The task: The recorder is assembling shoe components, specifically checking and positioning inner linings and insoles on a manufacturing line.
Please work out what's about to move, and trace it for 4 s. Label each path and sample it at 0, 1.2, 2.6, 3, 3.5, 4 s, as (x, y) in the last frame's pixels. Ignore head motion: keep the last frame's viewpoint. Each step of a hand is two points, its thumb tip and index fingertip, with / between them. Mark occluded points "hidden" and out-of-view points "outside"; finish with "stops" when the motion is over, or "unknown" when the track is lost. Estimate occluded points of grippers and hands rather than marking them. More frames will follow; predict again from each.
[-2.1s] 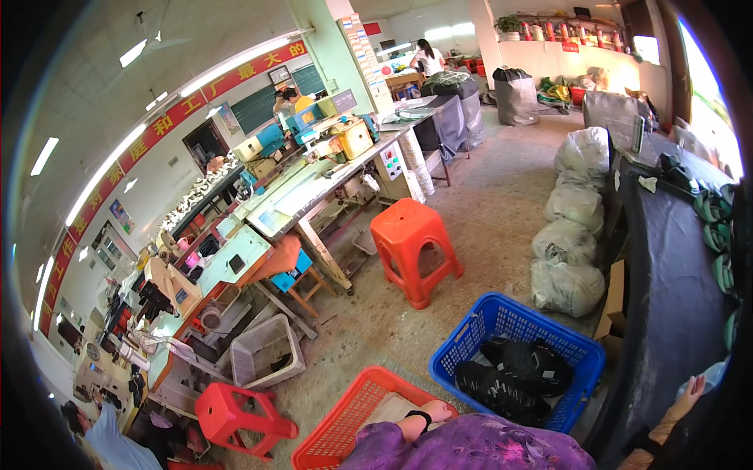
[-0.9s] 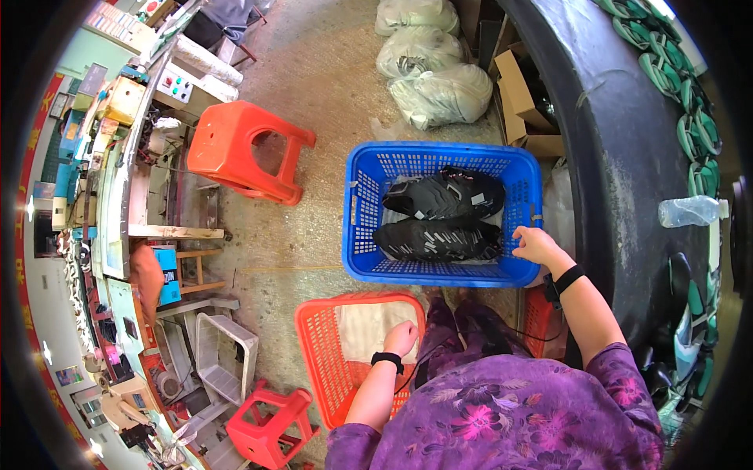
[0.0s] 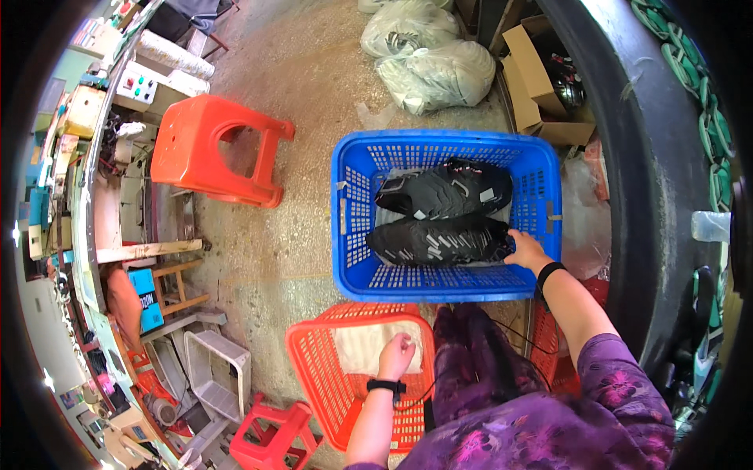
stack of black shoe linings: (439, 241) (433, 241) (431, 239) (446, 237) (454, 241) (423, 260)
left hand: (413, 345)/(408, 338) (417, 367)/(413, 362) (415, 363)/(411, 359) (441, 329)/(433, 316) (474, 281)/(458, 258) (455, 294)/(442, 276)
right hand: (507, 262)/(511, 230) (452, 274)/(454, 236) (459, 248)/(453, 226) (474, 242)/(466, 221) (486, 253)/(474, 227) (423, 299)/(424, 250)

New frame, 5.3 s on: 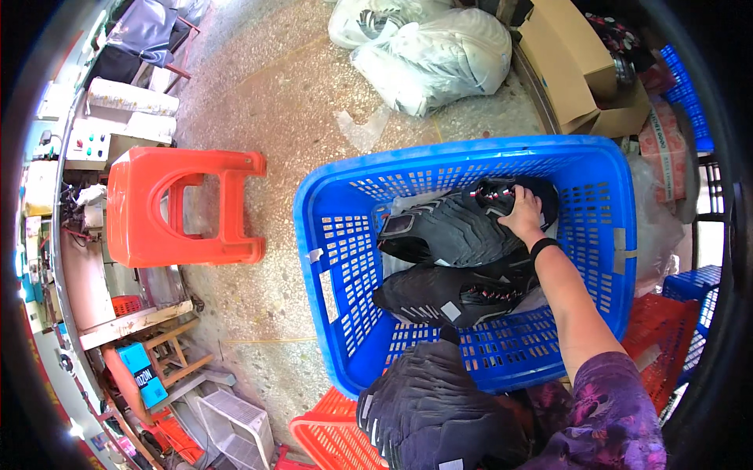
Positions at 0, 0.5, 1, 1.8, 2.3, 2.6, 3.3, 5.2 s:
right hand: (502, 220)/(515, 187) (494, 232)/(516, 194) (541, 206)/(557, 183) (441, 247)/(441, 213) (459, 233)/(448, 189) (458, 246)/(446, 209) (448, 244)/(437, 225) unknown

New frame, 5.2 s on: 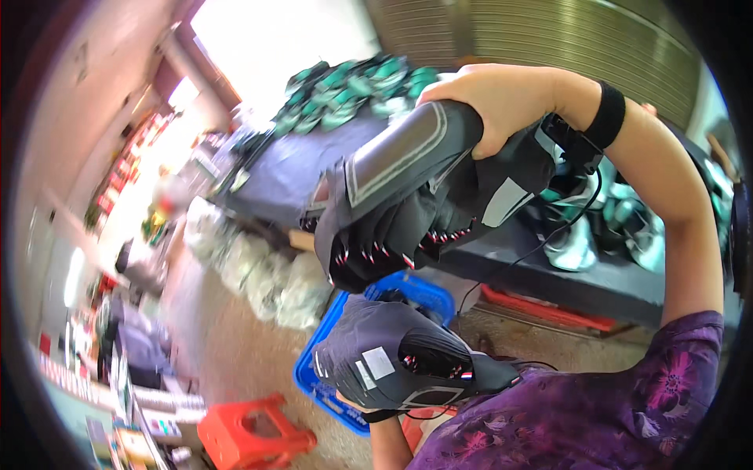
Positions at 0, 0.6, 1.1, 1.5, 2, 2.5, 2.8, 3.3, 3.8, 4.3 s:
stack of black shoe linings: hidden hidden (545, 346) (574, 351) (630, 322) (693, 324) (721, 330) (715, 293) (718, 277) (723, 281)
stack of black shoe linings: (424, 194) (693, 266) (693, 277) (665, 249) (682, 244) stops
right hand: (478, 148)/(431, 110) (728, 261)/(724, 225) (705, 270)/(697, 259) (663, 231)/(657, 223) (672, 385)/(661, 351) (674, 392)/(669, 383) (708, 374)/(704, 365) (711, 333)/(712, 330) (727, 303)/(728, 305) unknown

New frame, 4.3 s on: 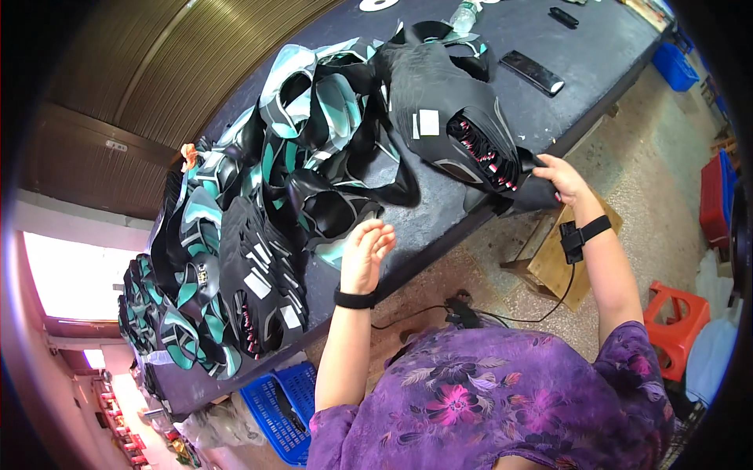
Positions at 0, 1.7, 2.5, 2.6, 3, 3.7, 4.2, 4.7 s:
stack of black shoe linings: (259, 280) (269, 278) (281, 254) (285, 247) (282, 248) (290, 247) stops
wooden stool: (559, 258) (559, 258) (559, 258) (559, 258) (559, 258) (559, 258) (559, 258) (578, 247)
left hand: (376, 229)/(380, 223) (257, 329)/(250, 327) (314, 301)/(287, 287) (320, 290)/(292, 283) (304, 291)/(278, 290) (411, 290)/(412, 287) (400, 276)/(402, 272) (390, 273)/(395, 272)
right hand: (532, 172)/(524, 162) (532, 145)/(534, 125) (521, 147)/(529, 131) (525, 138)/(531, 123) (533, 149)/(538, 137) (528, 313)/(536, 307) (544, 295)/(544, 301) (548, 281)/(544, 287)

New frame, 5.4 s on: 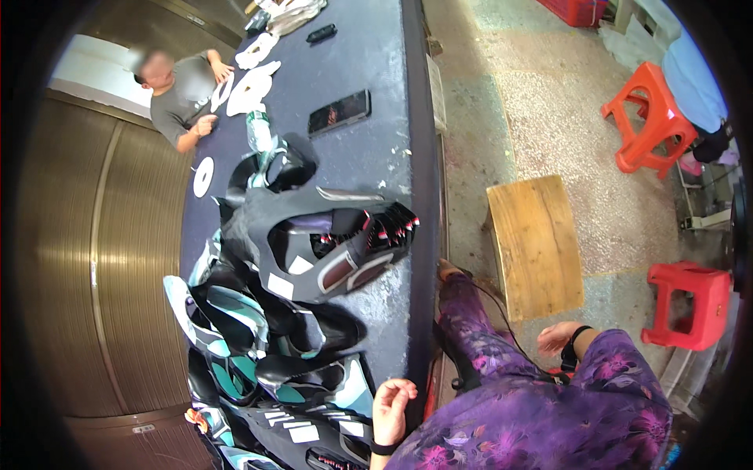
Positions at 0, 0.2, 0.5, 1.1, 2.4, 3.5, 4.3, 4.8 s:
stack of black shoe linings: (318, 243) (318, 243) (318, 243) (318, 243) (306, 241) (303, 196) stops
left hand: (404, 390)/(405, 384) (390, 396)/(389, 387) outside/(355, 452) outside (328, 280)/(310, 301) (287, 383)/(249, 378) (365, 464)/(358, 468) (355, 408)/(351, 395)
right hand: (539, 331)/(538, 335) (537, 353)/(542, 360) (523, 352)/(512, 356) (506, 262)/(505, 260) (394, 207)/(342, 197) (398, 101)/(391, 93) (336, 322)/(309, 316) (274, 380)/(275, 371)

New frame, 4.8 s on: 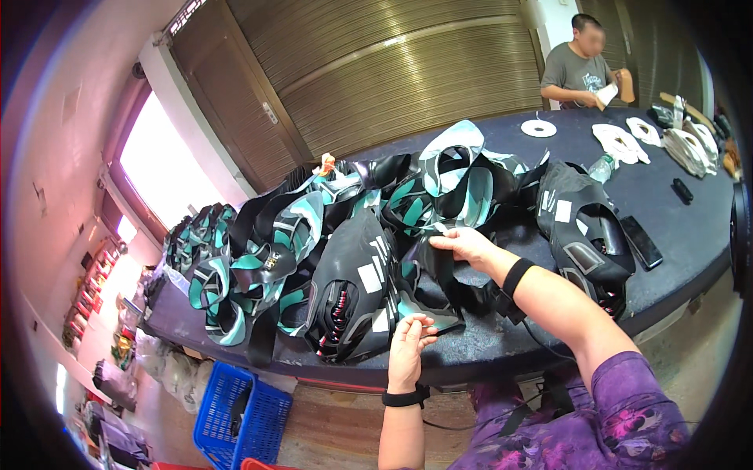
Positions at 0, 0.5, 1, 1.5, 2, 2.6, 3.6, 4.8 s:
black shoe upper with gold buckle and teal lining: (426, 286) (489, 293) (512, 299) (516, 302) (526, 288) (521, 292) (534, 345) (556, 298)
single black shoe lining: hidden hidden hidden hidden hidden (562, 214) (538, 289) (545, 311)
left hand: (414, 323)/(424, 317) (408, 337)/(444, 326) (440, 326)/(453, 320) (483, 285)/(475, 273) (470, 332)/(455, 313) (532, 367)/(537, 343) (546, 422)/(552, 416) (538, 352)/(537, 346)
right hand: (429, 244)/(430, 244) (541, 380)/(539, 375) (535, 386)/(537, 372) (538, 381)/(543, 373) (572, 338)/(575, 303) (571, 222)/(575, 208) (584, 295)/(550, 302) (574, 302)/(571, 284)

